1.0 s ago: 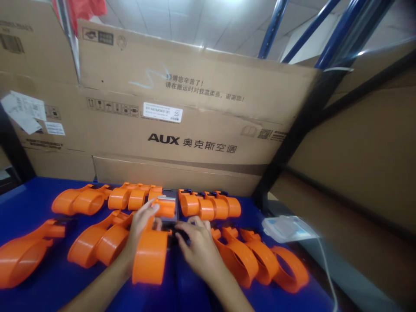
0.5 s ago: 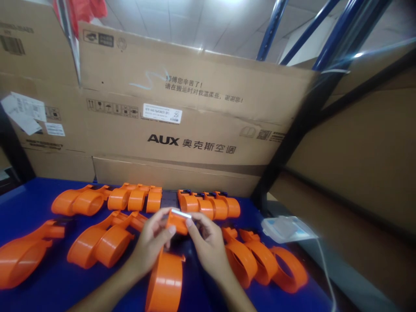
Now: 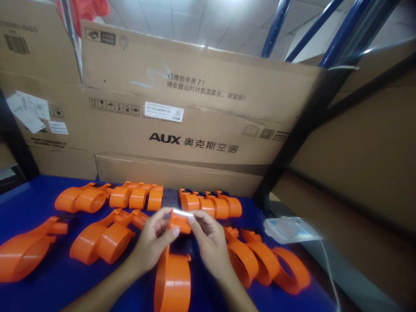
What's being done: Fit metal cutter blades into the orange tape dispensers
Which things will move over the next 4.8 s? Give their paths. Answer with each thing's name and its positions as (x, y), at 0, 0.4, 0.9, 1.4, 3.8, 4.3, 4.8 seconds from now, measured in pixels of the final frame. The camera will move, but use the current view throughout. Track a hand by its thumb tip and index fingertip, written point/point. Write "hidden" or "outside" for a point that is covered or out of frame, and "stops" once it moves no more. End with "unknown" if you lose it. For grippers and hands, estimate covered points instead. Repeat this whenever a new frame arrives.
orange tape dispenser: (174, 271) (168, 270) hidden hidden (99, 246) stops
orange tape dispenser: (27, 251) (27, 251) (27, 251) (27, 251) hidden (180, 233) (174, 242)
metal cutter blade: (183, 212) (184, 212) (174, 226) hidden hidden hidden hidden
black plastic blade holder: hidden hidden hidden hidden hidden (192, 195) (185, 200)
right hand: (190, 216)/(187, 217) (191, 216)/(190, 217) (186, 226)/(185, 230) (175, 240)/(169, 229) (158, 215)/(162, 190) (199, 198)/(192, 194) unknown

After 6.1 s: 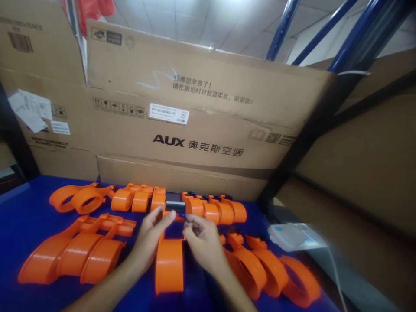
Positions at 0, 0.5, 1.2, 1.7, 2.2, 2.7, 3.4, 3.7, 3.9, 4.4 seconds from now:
orange tape dispenser: (170, 260) (169, 264) (161, 266) (133, 250) (156, 252) (172, 268) (169, 273) (168, 268) (177, 271) (172, 272)
metal cutter blade: hidden hidden hidden hidden (161, 190) (178, 207) (172, 212) (169, 209) (170, 211) (170, 212)
blue plastic side cover: hidden hidden hidden (143, 185) (171, 198) (193, 220) (184, 218) (180, 215) (183, 218) (183, 220)
black plastic blade holder: (175, 206) (174, 209) (168, 202) (131, 186) (160, 196) (178, 212) (171, 217) (168, 213) (169, 216) (170, 216)
left hand: (174, 211)/(174, 207) (175, 215)/(174, 217) (161, 208)/(163, 216) (125, 191)/(137, 198) (159, 199)/(158, 206) (178, 215)/(176, 216) (175, 215)/(173, 225) (172, 212)/(172, 216) (179, 218)/(178, 215) (179, 219)/(176, 217)
right hand: (185, 226)/(184, 232) (185, 227)/(187, 237) (185, 227)/(178, 228) (159, 253)/(152, 245) (177, 230)/(171, 225) (185, 224)/(187, 206) (182, 229)/(178, 209) (182, 228)/(176, 206) (186, 230)/(176, 209) (186, 230)/(178, 212)

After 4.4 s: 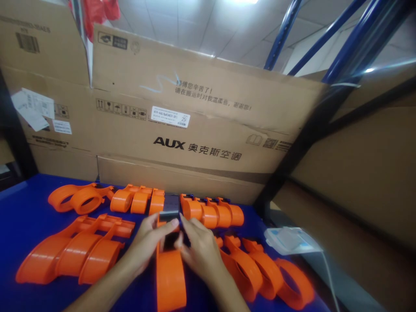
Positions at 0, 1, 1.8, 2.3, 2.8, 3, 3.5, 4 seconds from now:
orange tape dispenser: (170, 272) (158, 270) (166, 278) (162, 269) (159, 261) (160, 262) (166, 277) (169, 275)
metal cutter blade: (170, 212) (164, 208) (169, 217) (162, 209) (156, 202) (156, 202) (175, 219) (181, 216)
blue plastic side cover: (182, 221) (200, 217) hidden hidden hidden hidden hidden hidden
black plastic blade holder: (169, 217) (165, 214) (171, 221) (184, 218) (172, 228) hidden hidden hidden
left hand: (178, 220)/(175, 218) (166, 210)/(165, 221) (178, 219)/(176, 217) unknown
right hand: (184, 231)/(177, 212) (200, 217)/(195, 219) (185, 227)/(179, 214) (188, 222)/(185, 216) (181, 230)/(173, 228) (193, 220)/(185, 217) (182, 227)/(177, 220) (188, 217)/(186, 220)

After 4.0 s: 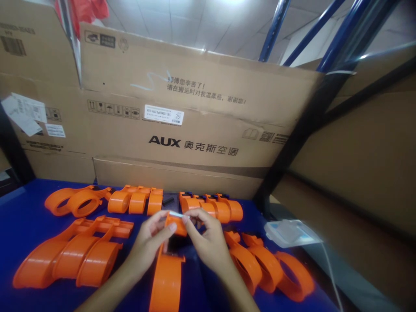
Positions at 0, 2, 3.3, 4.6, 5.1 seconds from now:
orange tape dispenser: (99, 260) (99, 260) (99, 260) (101, 257) (70, 261)
orange tape dispenser: (166, 274) (144, 259) (163, 276) (127, 258) (106, 256)
orange tape dispenser: (40, 263) (40, 263) (40, 263) (27, 259) outside
orange tape dispenser: (73, 256) (73, 256) (73, 256) (74, 249) (33, 259)
metal cutter blade: (177, 214) (168, 223) hidden hidden hidden
left hand: (176, 222)/(177, 217) (149, 203)/(148, 219) (173, 260)/(190, 247) (106, 271)/(116, 239) (75, 265)/(89, 240)
right hand: (185, 216)/(183, 218) (178, 226)/(174, 228) (153, 224)/(150, 223) (123, 294)/(127, 238) (97, 285)/(109, 239)

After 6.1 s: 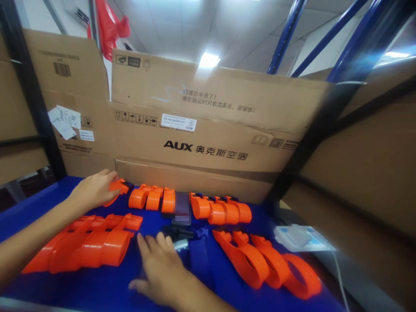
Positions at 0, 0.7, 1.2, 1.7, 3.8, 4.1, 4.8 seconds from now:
orange tape dispenser: (113, 192) (179, 214) (185, 232) (185, 241) hidden hidden (177, 252)
blue plastic side cover: hidden (201, 197) (200, 203) (196, 204) hidden hidden (193, 211)
black plastic blade holder: hidden (197, 188) (194, 197) (187, 202) hidden hidden (183, 209)
left hand: (119, 188)/(117, 180) (182, 218)/(178, 197) (189, 202)/(190, 198) (186, 207)/(185, 200) unknown
right hand: (130, 290)/(139, 234) (191, 196)/(189, 189) (193, 206)/(191, 201) (194, 213)/(191, 223) (170, 245)/(165, 239) (187, 220)/(184, 212) (192, 220)/(192, 202)

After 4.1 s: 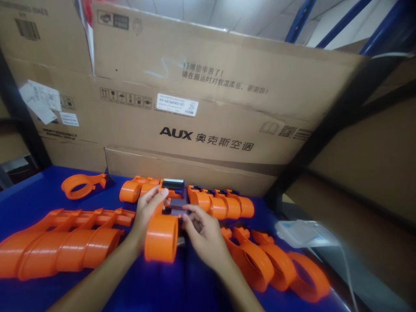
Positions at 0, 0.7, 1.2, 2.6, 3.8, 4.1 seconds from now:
orange tape dispenser: hidden (173, 254) (173, 256) (181, 257) (169, 261) (167, 251)
blue plastic side cover: hidden (191, 207) (192, 208) (190, 208) (197, 215) (202, 208)
right hand: (185, 217)/(181, 208) (191, 217)/(191, 197) (192, 218)/(187, 198) (192, 221)/(188, 200) (200, 213)/(193, 208) (205, 210)/(202, 211)

